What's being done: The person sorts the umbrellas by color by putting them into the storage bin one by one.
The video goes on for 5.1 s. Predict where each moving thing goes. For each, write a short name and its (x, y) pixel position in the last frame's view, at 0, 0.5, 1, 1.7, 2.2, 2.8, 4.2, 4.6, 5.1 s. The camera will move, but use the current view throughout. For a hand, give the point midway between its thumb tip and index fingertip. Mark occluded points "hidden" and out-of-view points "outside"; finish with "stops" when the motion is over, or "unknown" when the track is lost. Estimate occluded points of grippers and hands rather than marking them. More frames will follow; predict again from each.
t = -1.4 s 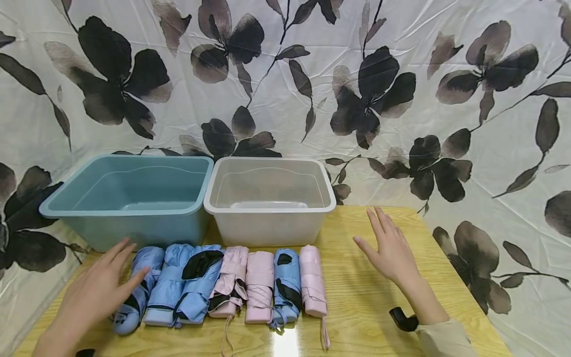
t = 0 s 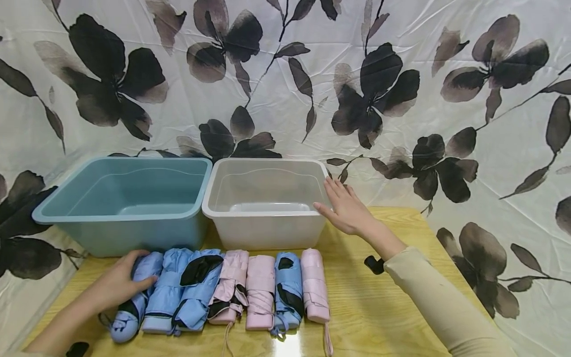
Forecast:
periwinkle blue folded umbrella: (137, 296) (137, 295) (134, 293) (130, 262) (144, 198) (171, 174) (188, 204) stops
left hand: (147, 262) (146, 261) (139, 257) (123, 226) (128, 167) (155, 151) (194, 190) (191, 179) (180, 170)

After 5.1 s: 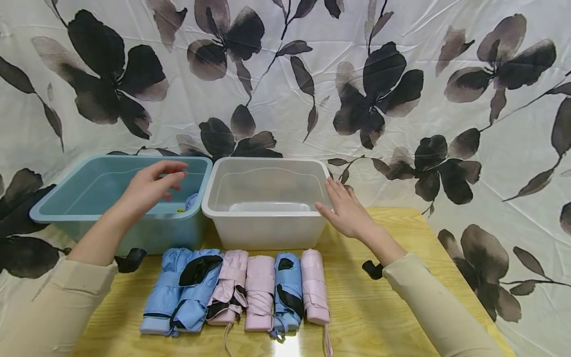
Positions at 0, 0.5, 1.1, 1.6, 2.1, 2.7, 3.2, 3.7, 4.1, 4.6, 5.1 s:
light blue folded umbrella: (166, 291) (166, 291) (166, 291) (166, 290) (165, 291) (161, 292) (155, 290) (146, 282) (144, 256) (145, 197) (160, 170)
left hand: (180, 169) (154, 216) (161, 254) (174, 257) (173, 258) (165, 258) (151, 256) (136, 247) (130, 221) (126, 165) (144, 141)

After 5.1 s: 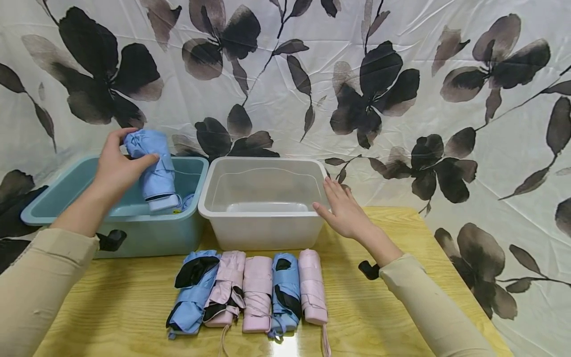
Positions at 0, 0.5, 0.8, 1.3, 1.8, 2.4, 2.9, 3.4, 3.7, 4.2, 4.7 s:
light blue folded umbrella: (154, 171) (165, 182) (168, 189) (172, 197) (173, 202) (168, 206) stops
left hand: (138, 141) (155, 160) (160, 174) (165, 190) (168, 199) (170, 190) (172, 180) (181, 208) (196, 235) (206, 263) (208, 265)

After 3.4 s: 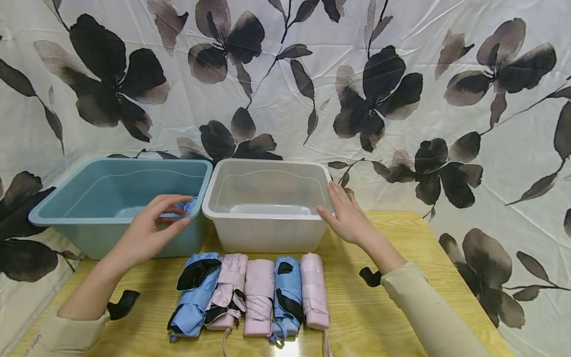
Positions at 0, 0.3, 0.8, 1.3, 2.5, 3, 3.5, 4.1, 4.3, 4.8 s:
blue folded umbrella with large black patch: (195, 295) (195, 295) (195, 295) (196, 295) (191, 295) (191, 285) (181, 260) (141, 206) (128, 189) (125, 173)
left hand: (185, 209) (199, 236) (208, 264) (211, 266) (199, 265) (196, 255) (179, 234) (129, 183) (116, 163) (116, 149)

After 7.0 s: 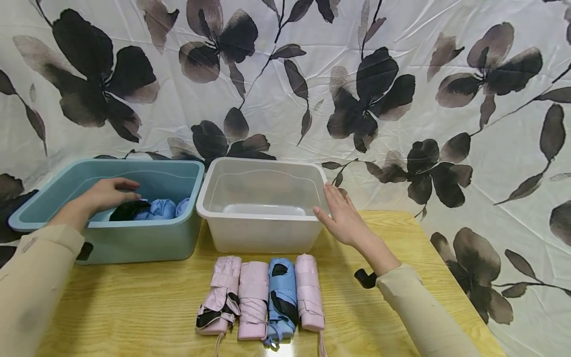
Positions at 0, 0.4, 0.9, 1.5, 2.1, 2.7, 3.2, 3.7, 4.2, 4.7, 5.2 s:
pink folded umbrella with black patches: (220, 295) (220, 295) (220, 295) (220, 295) (220, 295) (220, 295) (219, 295) (222, 279) (225, 233) (229, 175) (249, 182)
left hand: (133, 188) (138, 174) (156, 189) (206, 243) (227, 266) (228, 266) (228, 266) (226, 252) (221, 212) (226, 157) (246, 165)

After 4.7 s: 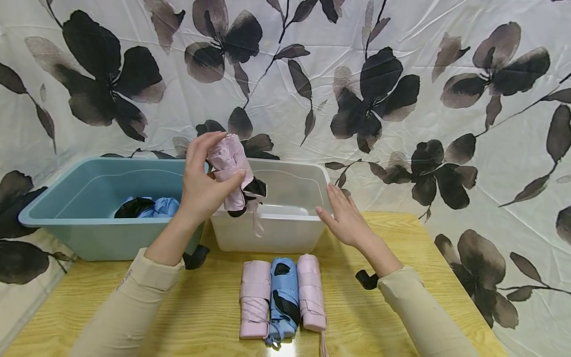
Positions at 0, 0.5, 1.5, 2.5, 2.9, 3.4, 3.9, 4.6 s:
pink folded umbrella with black patches: (233, 174) (253, 181) (251, 202) (248, 209) stops
left hand: (229, 156) (249, 164) (248, 200) (248, 188) (244, 180) (236, 207) (242, 250) (255, 274)

